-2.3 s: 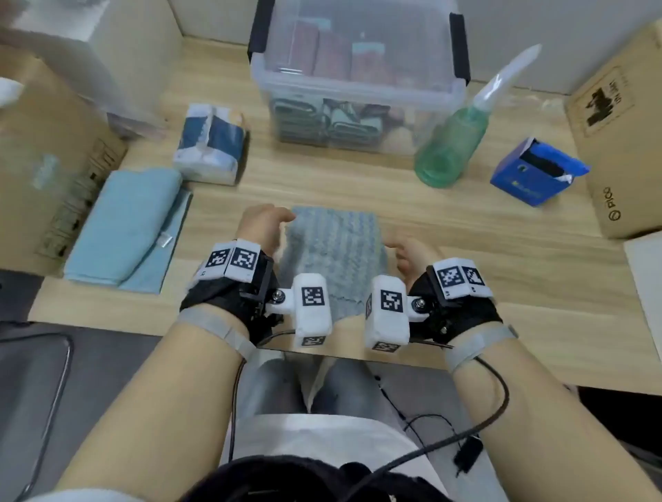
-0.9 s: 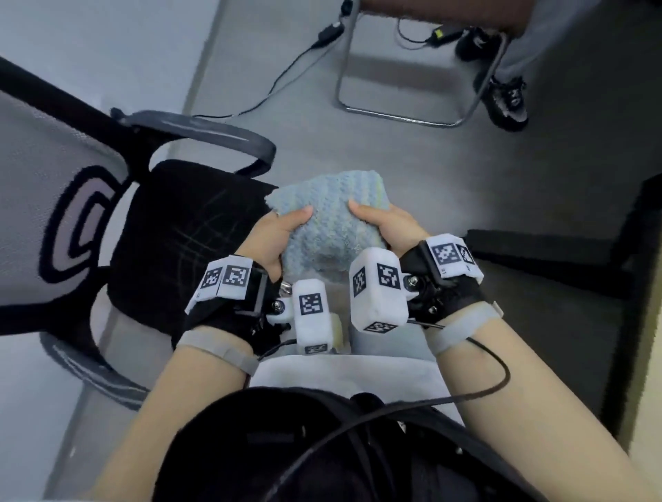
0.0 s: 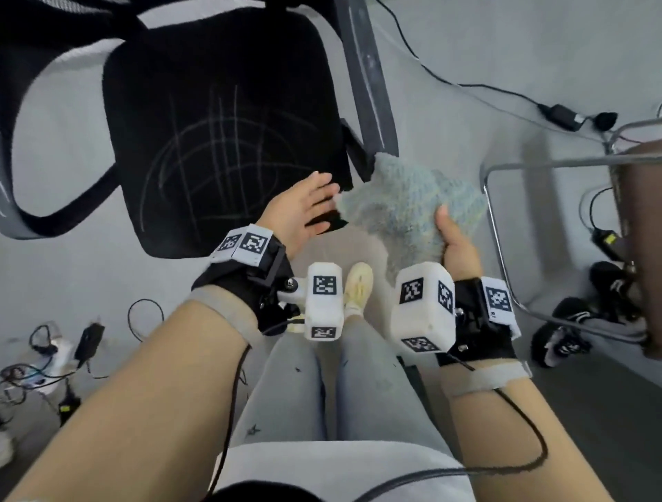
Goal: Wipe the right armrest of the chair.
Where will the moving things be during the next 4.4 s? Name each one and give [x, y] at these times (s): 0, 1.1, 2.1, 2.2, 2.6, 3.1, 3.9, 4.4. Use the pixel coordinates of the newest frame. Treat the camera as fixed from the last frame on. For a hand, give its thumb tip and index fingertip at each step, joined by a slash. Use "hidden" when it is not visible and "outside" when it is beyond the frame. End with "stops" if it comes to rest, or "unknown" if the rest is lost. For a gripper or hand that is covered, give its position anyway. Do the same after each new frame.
light blue rag: [412, 207] [415, 209] [392, 179] [399, 154] [394, 129] [366, 120] [314, 219] [314, 238]
black office chair: [225, 135] [242, 168] [237, 173] [237, 173] [222, 164] stops
left hand: [319, 174]/[335, 177] [318, 298]/[323, 294] [302, 293]/[310, 286] [307, 287]/[314, 278] [310, 296]/[313, 286] [289, 280]/[293, 273] [270, 279]/[280, 273] [284, 277]/[293, 269]
right hand: [427, 197]/[426, 219] [404, 202]/[402, 202] [362, 197]/[365, 204] [374, 172]/[376, 188] [388, 150]/[386, 123] [355, 143]/[362, 114] [319, 261]/[282, 244] [329, 280]/[285, 269]

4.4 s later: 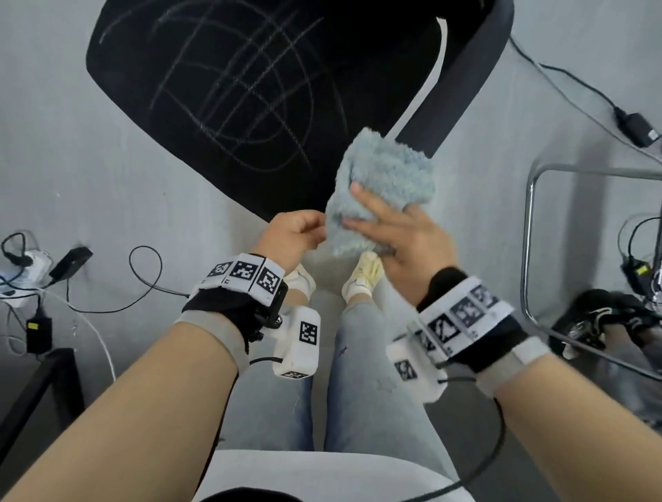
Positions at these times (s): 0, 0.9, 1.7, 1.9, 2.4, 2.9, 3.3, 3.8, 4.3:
light blue rag: [379, 188] [392, 194] [465, 70] outside [446, 135] [401, 212] [467, 148] [407, 71] [18, 19]
black office chair: [264, 67] [272, 62] [287, 29] [287, 29] [287, 29] [278, 56] [277, 66] [268, 59] [268, 59]
left hand: [328, 229]/[341, 222] [354, 217]/[369, 212] [400, 175]/[385, 186] [390, 187]/[371, 196] [396, 177]/[376, 194] [345, 193]/[370, 200] [410, 164]/[421, 169] [250, 71]/[313, 77] outside
right hand: [387, 244]/[340, 217] [391, 258]/[353, 233] [434, 108]/[448, 60] [479, 29]/outside [428, 162]/[438, 104] [392, 249]/[381, 199] [448, 178]/[450, 128] [386, 95]/[396, 37] [11, 40]/outside

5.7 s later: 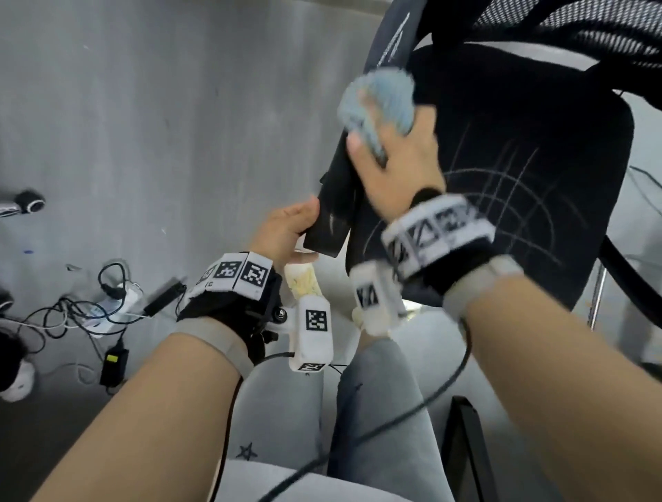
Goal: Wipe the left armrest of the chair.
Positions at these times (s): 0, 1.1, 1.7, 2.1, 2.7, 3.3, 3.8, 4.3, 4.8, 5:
light blue rag: [376, 106] [346, 188] [354, 183] [352, 227] [411, 120] [384, 104] [371, 76] [361, 84] [365, 95] [362, 91]
left hand: [320, 197]/[334, 209] [271, 164]/[346, 198] [259, 193]/[332, 209] [274, 211]/[349, 233] [308, 209]/[347, 234] [332, 229]/[345, 239] [351, 215]/[363, 191] [352, 219]/[364, 184] [351, 220]/[363, 188] [347, 222]/[365, 187]
right hand: [353, 135]/[366, 91] [335, 216]/[319, 176] [336, 225]/[317, 193] [338, 273]/[307, 267] [391, 141]/[411, 104] [363, 127]/[368, 96] [371, 104]/[364, 52] [361, 106]/[362, 56] [344, 158]/[325, 88] [351, 147]/[334, 83]

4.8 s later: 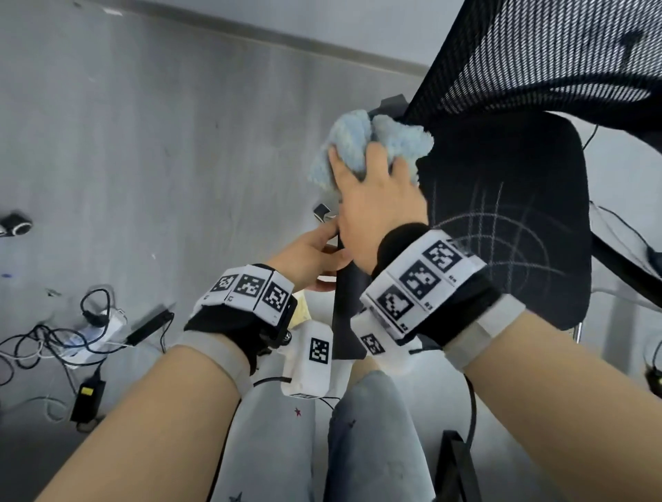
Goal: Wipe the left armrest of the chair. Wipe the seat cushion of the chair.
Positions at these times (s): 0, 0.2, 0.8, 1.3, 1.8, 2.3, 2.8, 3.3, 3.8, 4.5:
light blue rag: [368, 147] [364, 143] [359, 150] [356, 169] [358, 177] [349, 227] [420, 263] [518, 309] [506, 307] [477, 276]
left hand: [352, 258]/[363, 227] [348, 260]/[365, 227] [353, 233]/[367, 213] [352, 231]/[362, 218] [346, 224]/[356, 217] [287, 211]/[357, 230] [356, 197]/[349, 166] [511, 278]/[508, 278] [472, 269]/[484, 275] [393, 299]/[366, 244]
right hand: [347, 201]/[332, 139] [353, 191]/[339, 134] [356, 181]/[336, 146] [363, 197]/[334, 164] [348, 215]/[330, 170] [352, 274]/[313, 237] [440, 257]/[421, 208] [550, 308]/[520, 264] [533, 304]/[534, 293] [446, 288]/[464, 246]

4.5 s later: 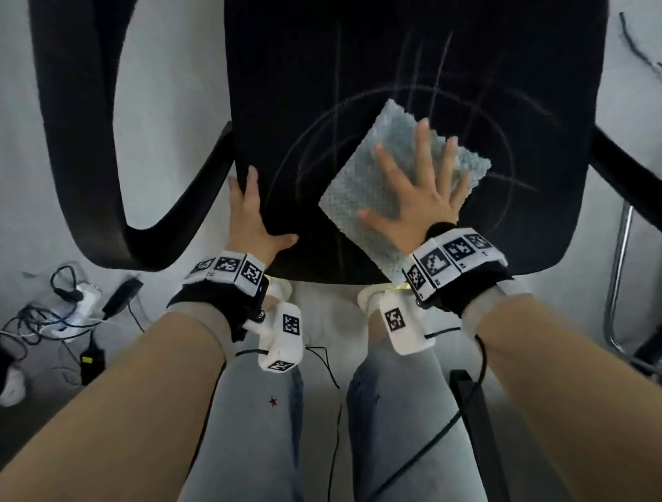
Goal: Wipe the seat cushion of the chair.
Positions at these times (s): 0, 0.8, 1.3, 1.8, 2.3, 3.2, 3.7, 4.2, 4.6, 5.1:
light blue rag: [401, 186] [327, 210] [312, 215] [311, 214] [316, 233] [317, 238] [314, 236] [319, 221] [358, 193] [363, 145]
left hand: [299, 236]/[249, 167] [300, 238]/[248, 158] [280, 234]/[248, 168] [285, 267]/[241, 190] [284, 255]/[243, 184] [272, 253]/[237, 179] [274, 261]/[238, 181] [282, 246]/[238, 178] [319, 216]/[269, 134] [335, 221]/[263, 121]
right hand: [360, 210]/[378, 144] [287, 237]/[279, 195] [280, 245]/[253, 207] [260, 246]/[260, 207] [279, 264]/[266, 236] [273, 269]/[260, 248] [280, 263]/[266, 248] [304, 225]/[282, 197] [308, 208]/[304, 171] [331, 150]/[320, 105]

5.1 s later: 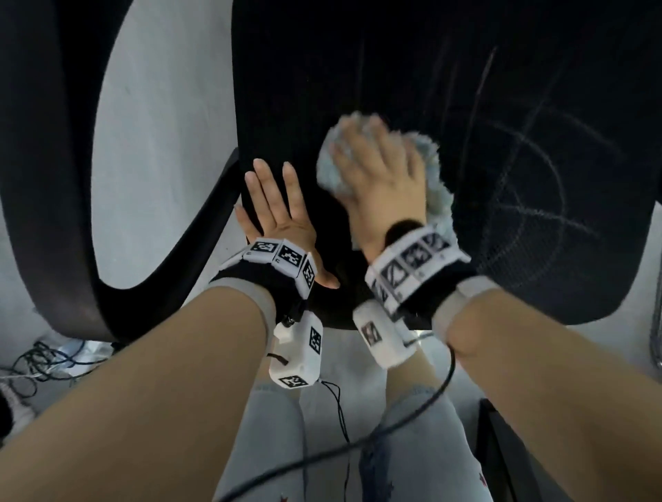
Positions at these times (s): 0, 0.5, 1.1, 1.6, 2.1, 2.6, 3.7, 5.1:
light blue rag: [387, 176] [381, 155] [381, 237] [378, 234] [398, 228] [402, 223] [488, 203] [461, 145]
left hand: [356, 260]/[273, 156] [379, 245]/[280, 150] [370, 225]/[278, 156] [372, 225]/[273, 151] [352, 269]/[279, 165] [353, 269]/[277, 160] [411, 228]/[333, 108] [427, 197]/[335, 103]
right hand: [350, 183]/[336, 134] [354, 171]/[339, 121] [352, 257]/[325, 224] [347, 252]/[325, 221] [378, 226]/[354, 204] [383, 222]/[360, 198] [462, 199]/[478, 151] [445, 129]/[430, 100]

